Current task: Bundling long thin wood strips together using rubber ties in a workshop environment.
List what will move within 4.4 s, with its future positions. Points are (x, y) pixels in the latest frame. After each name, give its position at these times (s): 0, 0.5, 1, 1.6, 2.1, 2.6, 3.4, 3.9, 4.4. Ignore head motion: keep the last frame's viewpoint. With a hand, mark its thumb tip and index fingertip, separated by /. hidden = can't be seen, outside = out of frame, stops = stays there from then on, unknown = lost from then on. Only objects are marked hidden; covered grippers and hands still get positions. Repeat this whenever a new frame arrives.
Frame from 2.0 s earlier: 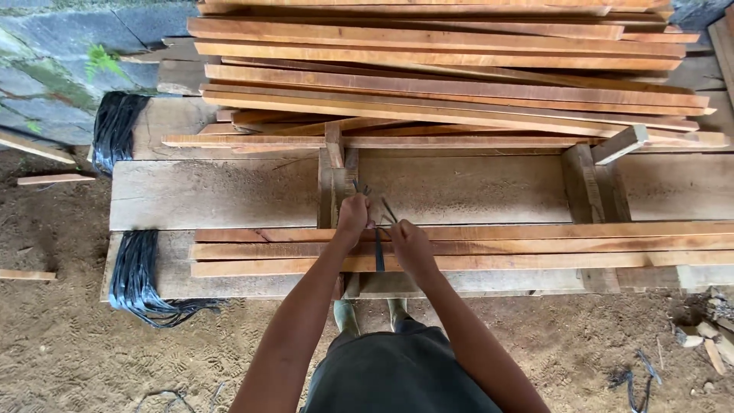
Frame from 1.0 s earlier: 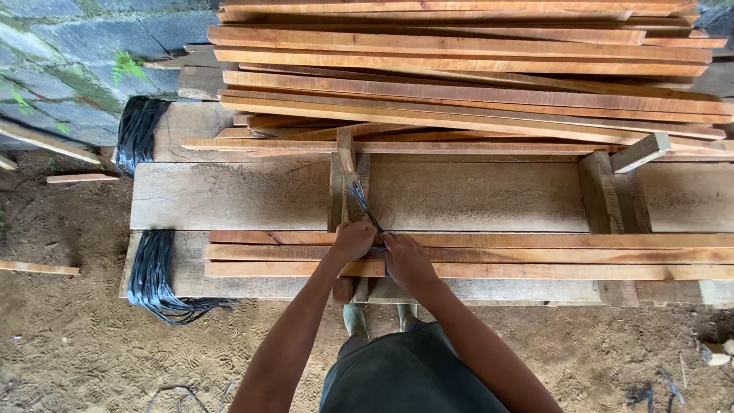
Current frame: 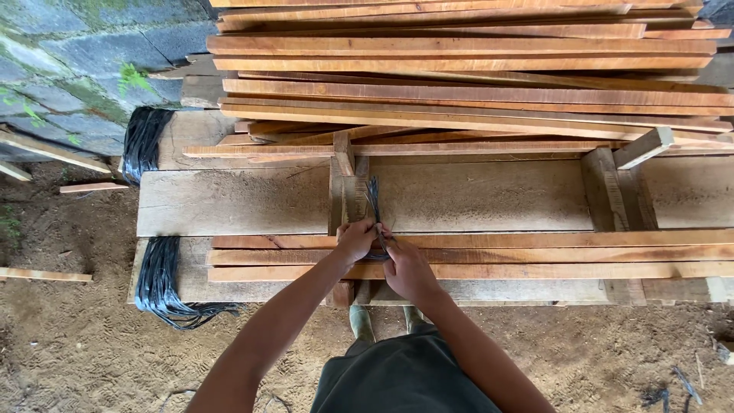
right hand: (389, 260)/(381, 242) (419, 234)/(411, 209) (380, 199)/(376, 169) (385, 214)/(388, 199) (392, 238)/(384, 228) (391, 236)/(386, 229) (388, 237)/(388, 235) (387, 232)/(388, 233) (388, 229)/(387, 231)

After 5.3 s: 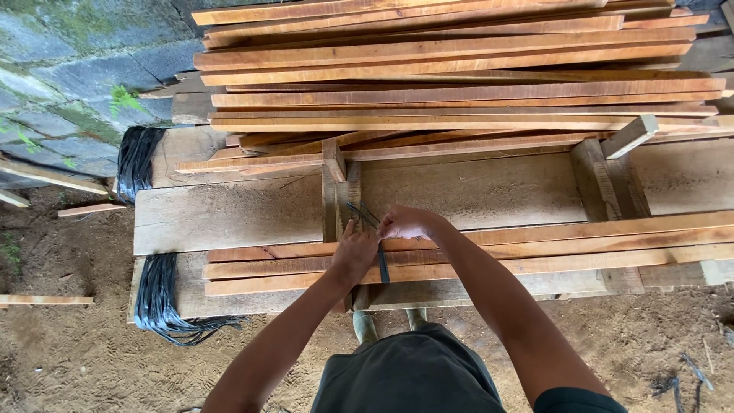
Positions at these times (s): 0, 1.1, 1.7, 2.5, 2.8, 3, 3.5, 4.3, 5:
black rubber tie: (381, 247) (378, 241) (379, 244) (377, 244) (370, 238) (367, 236) (382, 255) stops
left hand: (373, 242)/(368, 240) (379, 240)/(370, 241) (369, 234)/(368, 243) (376, 248)/(367, 261) (376, 251)/(368, 262) (379, 254)/(367, 260) (332, 237)/(329, 238) (318, 239)/(311, 256) (318, 257)/(307, 234)
right hand: (376, 237)/(382, 240) (382, 230)/(389, 229) (385, 224)/(388, 227) (367, 209)/(381, 222) (359, 209)/(367, 220) (363, 210)/(368, 221) (376, 205)/(388, 203) (394, 240)/(407, 251) (395, 231)/(404, 230)

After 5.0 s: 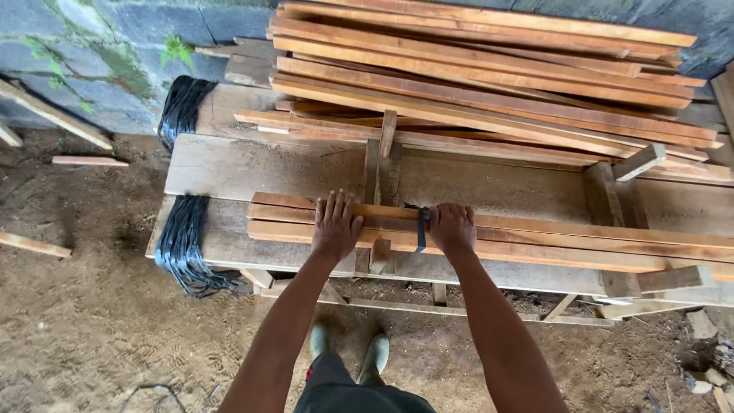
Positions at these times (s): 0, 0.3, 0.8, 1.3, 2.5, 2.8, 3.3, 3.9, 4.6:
bundle of long wood strips: (516, 240) (513, 232) (509, 252) (502, 243) stops
black rubber tie: hidden hidden hidden hidden (165, 219) (197, 222) (336, 260) (427, 266) (480, 223)
left hand: (360, 219)/(352, 197) (353, 235)/(351, 206) (273, 254)/(282, 220) (252, 256)/(257, 228) (158, 203)/(166, 203) (194, 232)/(195, 224) (338, 265)/(337, 244) (374, 239)/(388, 244) (432, 192)/(432, 173)
right hand: (433, 208)/(438, 211) (415, 218)/(435, 211) (344, 232)/(374, 224) (353, 228)/(375, 224) (353, 227)/(373, 223) (331, 237)/(340, 230) (349, 278)/(343, 274) (494, 295)/(486, 288) (509, 241)/(499, 236)

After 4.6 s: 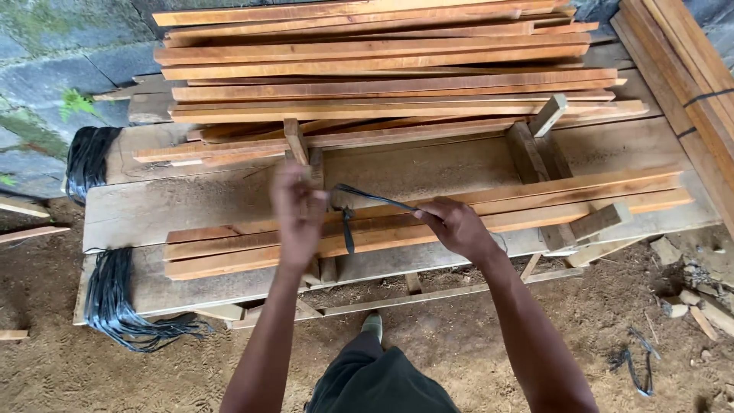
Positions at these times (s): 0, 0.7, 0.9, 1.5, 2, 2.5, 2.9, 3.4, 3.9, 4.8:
black rubber tie: (390, 203) (446, 152) (483, 148) (539, 162) (528, 174) (561, 153) (542, 169) stops
left hand: (323, 183)/(311, 165) (392, 143)/(383, 144) (425, 139)/(416, 142) (518, 163)/(511, 164) (497, 176)/(486, 181) (524, 195)/(506, 170) (526, 234)/(516, 180) (517, 234)/(511, 184) (533, 265)/(540, 250) (528, 239)/(517, 236)
right hand: (420, 214)/(412, 212) (513, 168)/(503, 171) (564, 162)/(554, 163) (560, 171)/(552, 135) (568, 177)/(560, 174) (567, 155)/(562, 154) (548, 168)/(541, 173) (545, 172)/(539, 182) (548, 165)/(538, 166) (539, 176)/(533, 174)

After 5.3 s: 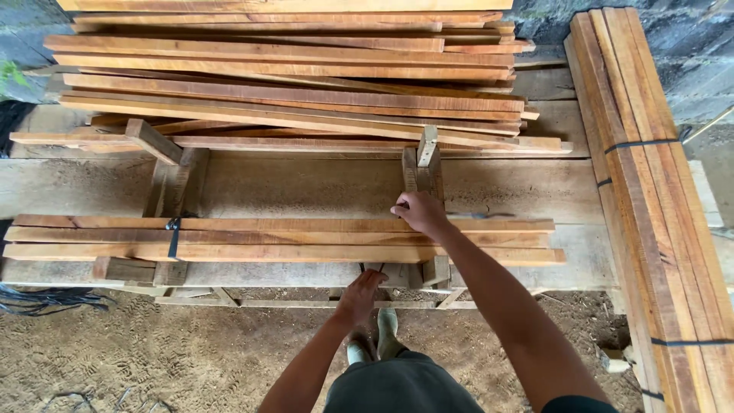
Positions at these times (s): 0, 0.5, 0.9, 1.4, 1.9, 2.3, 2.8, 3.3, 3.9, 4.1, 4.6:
black rubber tie: (399, 209) (402, 232) (402, 243) (417, 222) (392, 224) stops
left hand: (372, 285)/(385, 278) (367, 297)/(380, 289) (371, 301)/(387, 290) (381, 282)/(392, 276) (390, 212)/(399, 201) (390, 210)/(388, 208) (393, 216)/(386, 212) (394, 216)/(391, 210) (393, 212)/(389, 215) stops
right hand: (397, 210)/(399, 209) (403, 253)/(402, 253) (406, 266)/(397, 267) (413, 218)/(410, 205) (402, 199)/(404, 197) (397, 202)/(399, 203) (397, 209)/(397, 206) (397, 208)/(396, 210) (405, 198)/(401, 204) (401, 206)/(396, 199) (399, 208)/(398, 202)

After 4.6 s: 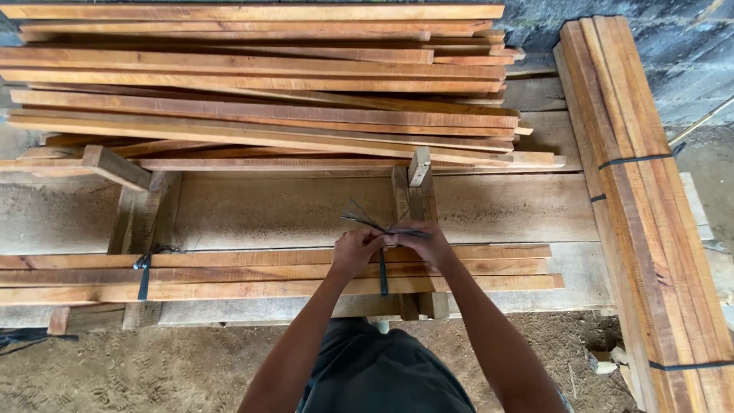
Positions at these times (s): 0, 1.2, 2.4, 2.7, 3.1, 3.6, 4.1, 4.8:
left hand: (388, 238)/(382, 238) (385, 243)/(387, 250) (377, 228)/(384, 237) (382, 223)/(382, 229) (382, 226)/(382, 233) (390, 227)/(385, 245) (382, 229)/(373, 252) (377, 241)/(368, 256)
right hand: (389, 237)/(388, 230) (392, 251)/(391, 247) (393, 234)/(386, 230) (393, 233)/(387, 230) (393, 220)/(399, 232) (387, 225)/(390, 229) (393, 229)/(392, 227) (384, 219)/(396, 225)

